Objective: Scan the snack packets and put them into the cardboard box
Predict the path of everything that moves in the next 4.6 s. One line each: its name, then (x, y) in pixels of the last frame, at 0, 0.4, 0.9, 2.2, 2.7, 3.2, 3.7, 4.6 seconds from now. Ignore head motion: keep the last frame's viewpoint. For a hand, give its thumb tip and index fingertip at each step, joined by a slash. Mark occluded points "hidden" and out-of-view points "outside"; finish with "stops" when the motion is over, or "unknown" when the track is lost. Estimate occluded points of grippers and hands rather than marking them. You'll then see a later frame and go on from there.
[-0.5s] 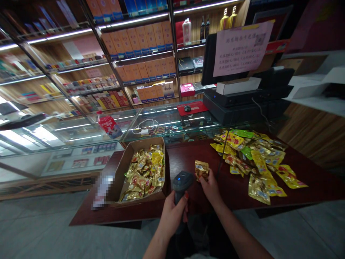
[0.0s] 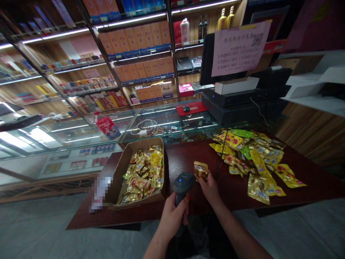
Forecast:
black handheld barcode scanner: (183, 186) (184, 186) (179, 186) (177, 185) (176, 184) (178, 181) (177, 181) (176, 183)
gold foil snack packet: (201, 170) (201, 170) (188, 158) hidden hidden hidden hidden hidden
yellow snack packet: (233, 140) (233, 140) (233, 140) (201, 164) (197, 166) (198, 166) (198, 166) (182, 159)
left hand: (191, 196)/(188, 202) (191, 197)/(188, 204) (186, 190)/(184, 198) (183, 191)/(182, 196) (183, 190)/(183, 192) (186, 188)/(185, 195) (185, 188)/(184, 194) (182, 186)/(182, 191)
right hand: (199, 176)/(199, 169) (199, 176)/(199, 170) (187, 163)/(187, 157) (204, 168)/(203, 165) (201, 173)/(197, 167) (203, 172)/(200, 168) (203, 172)/(200, 168) (185, 164)/(186, 155)

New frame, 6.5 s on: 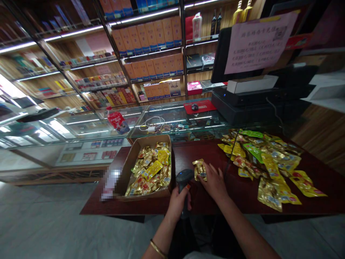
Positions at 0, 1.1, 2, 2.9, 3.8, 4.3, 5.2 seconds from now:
black handheld barcode scanner: (184, 181) (193, 184) (183, 182) (185, 180) (192, 186) (193, 185) (188, 182)
gold foil snack packet: (200, 170) (205, 164) (177, 158) hidden hidden hidden hidden
yellow snack packet: (271, 165) (271, 165) (271, 165) (266, 160) (211, 158) (211, 158) (208, 157)
left hand: (190, 185)/(190, 190) (201, 193)/(198, 197) (190, 184)/(189, 192) (189, 184)/(190, 188) (199, 195)/(195, 199) (200, 195)/(196, 199) (195, 188)/(192, 194)
right hand: (200, 175)/(202, 163) (210, 173)/(208, 160) (183, 168)/(181, 151) (264, 164)/(275, 163) (212, 163)/(212, 158) (213, 162)/(212, 158) (207, 160)/(207, 156)

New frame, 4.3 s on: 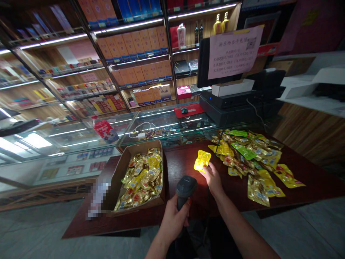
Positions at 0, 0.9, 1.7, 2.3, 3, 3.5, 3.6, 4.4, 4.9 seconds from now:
black handheld barcode scanner: (185, 190) (180, 187) (177, 187) (178, 188) (177, 189) (181, 190) (182, 190) (174, 189) (174, 188)
yellow snack packet: (202, 160) (198, 160) (138, 182) stops
green snack packet: (244, 151) (244, 151) (238, 148) (228, 156) (225, 158) (201, 171) (201, 171) (183, 167) (150, 168)
left hand: (193, 200)/(189, 205) (187, 193)/(185, 200) (183, 191)/(183, 200) (183, 192)/(183, 200) (184, 195)/(184, 199) (189, 200)/(186, 204) (189, 201)/(187, 205) (181, 192)/(180, 200) (179, 192)/(179, 198)
right hand: (204, 165)/(204, 161) (198, 163)/(199, 159) (242, 149)/(246, 146) (236, 156)/(237, 151) (219, 163)/(231, 152) (199, 174)/(204, 166) (199, 174)/(204, 166) (183, 170)/(187, 157) (214, 152)/(213, 144)

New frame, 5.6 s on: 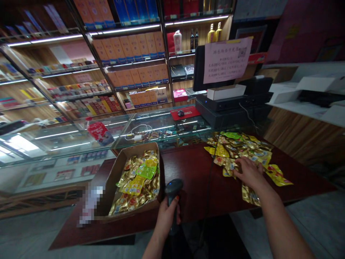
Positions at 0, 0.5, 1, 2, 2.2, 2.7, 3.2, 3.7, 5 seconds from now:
black handheld barcode scanner: (173, 191) (175, 192) (178, 190) (171, 191) (169, 195) (172, 188) (173, 190) (174, 193) (181, 190)
gold foil snack packet: (236, 167) (202, 168) (197, 170) (168, 166) hidden hidden hidden hidden hidden
gold foil snack packet: (250, 194) (250, 194) (250, 194) (250, 194) (250, 194) (249, 187) (245, 184) (193, 169) (195, 166)
left hand: (178, 195)/(177, 201) (182, 199)/(180, 202) (185, 199)/(183, 205) (176, 193)/(176, 201) (176, 193)/(176, 203) (178, 193)/(178, 198) (178, 194)/(178, 199) (180, 199)/(179, 202) (188, 199)/(185, 204)
right hand: (235, 168)/(235, 163) (203, 167)/(203, 164) (196, 174)/(196, 169) (170, 170)/(172, 159) (159, 172)/(160, 158) (248, 188)/(260, 181) (242, 177)/(245, 175) (195, 166)/(195, 162) (199, 165)/(199, 162)

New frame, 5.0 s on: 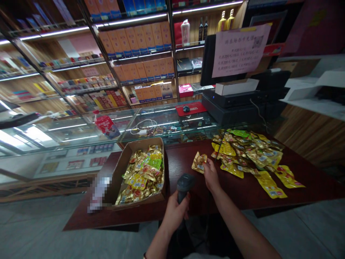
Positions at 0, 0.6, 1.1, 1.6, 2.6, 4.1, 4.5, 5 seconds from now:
black handheld barcode scanner: (184, 186) (176, 185) (179, 184) (179, 184) (183, 190) (181, 189) stops
gold foil snack packet: (199, 163) (151, 172) stops
yellow snack packet: (271, 186) (271, 186) (264, 180) (242, 174) (201, 162) (198, 165) (196, 165) (195, 167)
left hand: (191, 195)/(188, 199) (182, 190)/(182, 195) (184, 190)/(184, 194) (184, 189)/(184, 195) (188, 200)/(187, 202) (187, 199)/(186, 203) (188, 197)/(186, 202) (187, 195)/(185, 202)
right hand: (203, 162)/(203, 159) (167, 147)/(167, 142) (269, 179)/(281, 173) unknown

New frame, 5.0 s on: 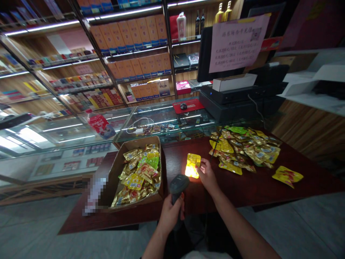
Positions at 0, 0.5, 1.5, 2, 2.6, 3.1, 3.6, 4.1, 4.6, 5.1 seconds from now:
black handheld barcode scanner: (178, 187) (176, 186) (178, 168) (174, 178) (181, 189) (178, 186) (173, 186) (175, 185) (175, 186) (176, 188)
yellow snack packet: (193, 165) (195, 166) (192, 168) (193, 165) (191, 166) (194, 166) (151, 149) (140, 151) stops
yellow snack packet with red print: (287, 176) (287, 176) (287, 176) (287, 176) (287, 176) (287, 176) (287, 176) (286, 170) (245, 166) (205, 166)
left hand: (185, 195)/(183, 201) (184, 194)/(182, 196) (189, 177)/(184, 174) (183, 188)/(180, 187) (184, 203)/(184, 196) (186, 198)/(182, 197) (183, 195)/(179, 196) (184, 195)/(180, 195) (185, 196)/(180, 194) (186, 197)/(181, 197)
right hand: (195, 166)/(198, 159) (194, 171)/(191, 164) (190, 180)/(185, 170) (188, 177)/(185, 170) (189, 178)/(184, 168) (190, 176)/(191, 158) (150, 162)/(154, 138) (271, 166)/(289, 162) (248, 165)/(247, 158) (206, 163)/(198, 162)

